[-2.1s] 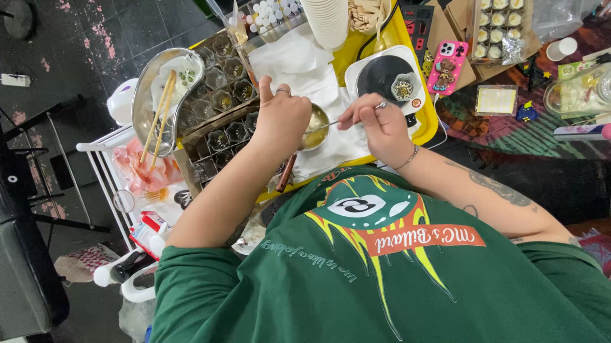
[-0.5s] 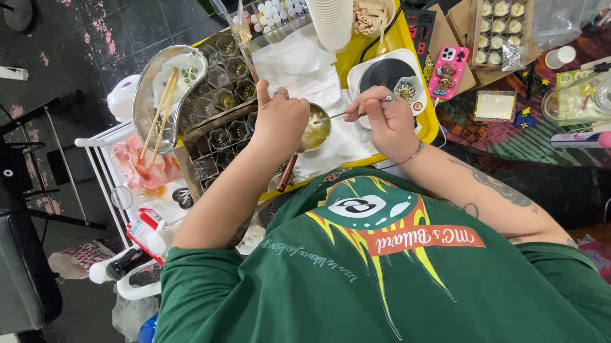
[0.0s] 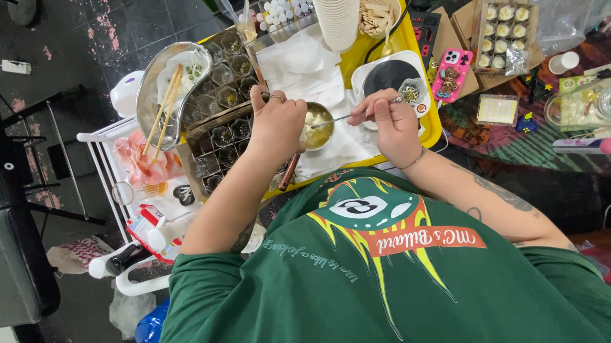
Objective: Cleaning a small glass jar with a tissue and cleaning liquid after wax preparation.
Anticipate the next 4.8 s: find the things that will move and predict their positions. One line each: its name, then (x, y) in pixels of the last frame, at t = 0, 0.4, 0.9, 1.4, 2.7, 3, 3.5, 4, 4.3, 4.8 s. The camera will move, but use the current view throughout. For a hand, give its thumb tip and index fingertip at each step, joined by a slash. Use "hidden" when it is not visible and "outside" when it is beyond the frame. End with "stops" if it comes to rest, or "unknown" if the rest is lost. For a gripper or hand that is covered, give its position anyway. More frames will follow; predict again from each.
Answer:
long metal stirring spoon: (355, 114) (349, 121) (350, 116) (354, 113) (381, 125) (380, 124) (426, 103) (460, 89) stops
small faceted glass jar: hidden hidden (260, 145) (201, 160) (204, 164) stops
small faceted glass jar: (411, 92) (411, 92) (411, 92) (411, 92) (411, 92) (411, 92) (411, 92) (404, 91) (404, 92) (400, 96)
left hand: (299, 149)/(295, 119) (304, 151)/(299, 119) (269, 154)/(248, 140) (213, 162)/(189, 161) (288, 146)/(293, 122) (293, 152)/(288, 124) (292, 130)/(272, 98) (412, 114)/(384, 82) (414, 109)/(389, 83) (406, 113)/(390, 89)
right hand: (380, 101)/(369, 113) (366, 111)/(360, 119) (370, 105)/(366, 113) (384, 107)/(377, 110) (428, 121)/(413, 125) (426, 121)/(411, 125) (482, 107)/(459, 110) (490, 84)/(478, 93) (492, 87)/(479, 94) (487, 90)/(473, 97)

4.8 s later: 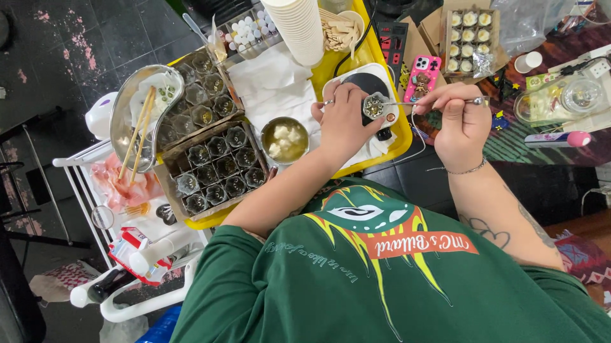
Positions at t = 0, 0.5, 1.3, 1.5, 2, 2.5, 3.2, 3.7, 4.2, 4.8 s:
long metal stirring spoon: (430, 103) (431, 100) (360, 121) (348, 119) (346, 134) (353, 132) (361, 139) (375, 138) (373, 139) (370, 146)
small faceted glass jar: (375, 106) (369, 102) (297, 140) (301, 153) (302, 169) (300, 166) (301, 168) (299, 164) stops
left hand: (382, 122)/(366, 100) (372, 119)/(359, 95) (307, 151)/(283, 133) (308, 170)/(293, 145) (305, 189)/(299, 158) (305, 186)/(298, 154) (305, 185)/(297, 154) (304, 182)/(294, 155) (303, 175)/(293, 153) (307, 174)/(294, 153)
right hand: (452, 101)/(441, 107) (466, 95)/(452, 101) (409, 114)/(391, 117) (395, 101)/(379, 105) (377, 114)/(370, 122) (388, 112)/(377, 120) (398, 124)/(385, 130) (423, 130)/(404, 131) (413, 133)/(397, 134) (415, 139)/(398, 141)

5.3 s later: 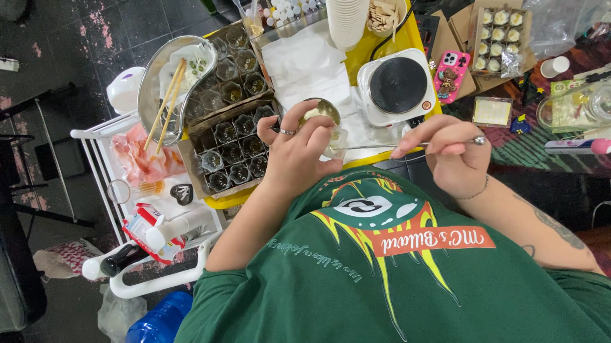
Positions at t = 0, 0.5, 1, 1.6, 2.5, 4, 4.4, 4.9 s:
long metal stirring spoon: (409, 146) (411, 140) (418, 127) (414, 139) (405, 167) (410, 150) (415, 138) (414, 138)
left hand: (337, 161)/(325, 140) (338, 150)/(323, 132) (336, 149)/(320, 135) (337, 144)/(315, 136) (343, 139)/(319, 133) (344, 146)/(327, 136) (340, 147)/(324, 134) (342, 157)/(331, 133)
right hand: (453, 149)/(433, 146) (463, 151)/(437, 145) (482, 129)/(450, 124) (468, 153)/(441, 147) (424, 185)/(423, 176) (455, 175)/(440, 162) (457, 158)/(447, 150) (453, 150)/(439, 148)

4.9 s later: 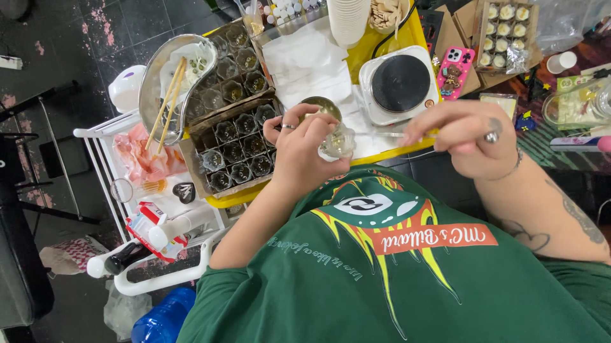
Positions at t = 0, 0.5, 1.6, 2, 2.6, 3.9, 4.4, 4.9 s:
long metal stirring spoon: (415, 135) (418, 132) (377, 206) (404, 195) (423, 152) (352, 116) (359, 116) (352, 118)
small faceted glass jar: (337, 143) (338, 152) (341, 138) (342, 139) (350, 149) (316, 119) stops
left hand: (344, 154)/(333, 131) (342, 173)/(339, 137) (353, 143)/(330, 134) (355, 151)/(329, 133) (354, 172)/(344, 135) (301, 139)/(308, 113) (299, 125)/(309, 111) (301, 136)/(311, 112)
right hand: (455, 147)/(441, 145) (458, 134)/(441, 141) (414, 282)/(412, 254) (438, 246)/(430, 230) (443, 142)/(432, 151) (375, 110)/(371, 121) (379, 114)/(375, 125) (371, 113)/(362, 123)

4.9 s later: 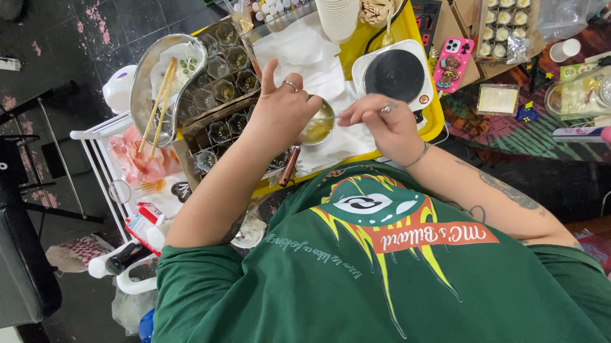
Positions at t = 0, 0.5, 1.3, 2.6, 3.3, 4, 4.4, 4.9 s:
long metal stirring spoon: (345, 117) (350, 111) (347, 132) (349, 132) (378, 114) (384, 122) (403, 125) (382, 122)
small faceted glass jar: (311, 118) (308, 122) (308, 121) (203, 138) (212, 133) stops
left hand: (295, 135)/(304, 110) (298, 140)/(303, 111) (307, 142)/(301, 111) (211, 146)/(185, 142) (241, 147)/(226, 138) (317, 158)/(296, 164) (319, 157)/(300, 158) (321, 156)/(302, 155)
right hand: (364, 112)/(355, 121) (372, 102)/(361, 108) (358, 143)/(356, 144) (388, 137)/(373, 138) (430, 115)/(415, 110) (422, 122)/(413, 123) (449, 128)/(438, 128) (411, 124)/(416, 117)

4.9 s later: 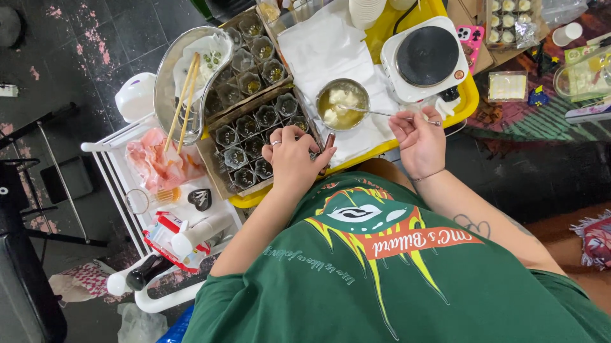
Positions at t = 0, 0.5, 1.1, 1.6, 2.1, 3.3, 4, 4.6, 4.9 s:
long metal stirring spoon: (390, 115) (407, 118) (380, 114) (363, 88) (366, 78) (396, 78) (404, 85) stops
left hand: (332, 151)/(313, 153) (333, 153)/(314, 152) (326, 134)/(322, 121) (346, 109)/(344, 104) (342, 114)/(339, 112) (328, 123)/(325, 116) (314, 124)/(304, 95) (302, 123)/(315, 112) (299, 131)/(312, 117)
right hand: (419, 115)/(424, 108) (443, 121)/(450, 116) (402, 105)/(414, 102) (365, 84)/(366, 79) (368, 61)/(376, 55) (414, 54)/(425, 56) (423, 63)/(434, 65) (421, 68)/(431, 69) (422, 68)/(432, 70)

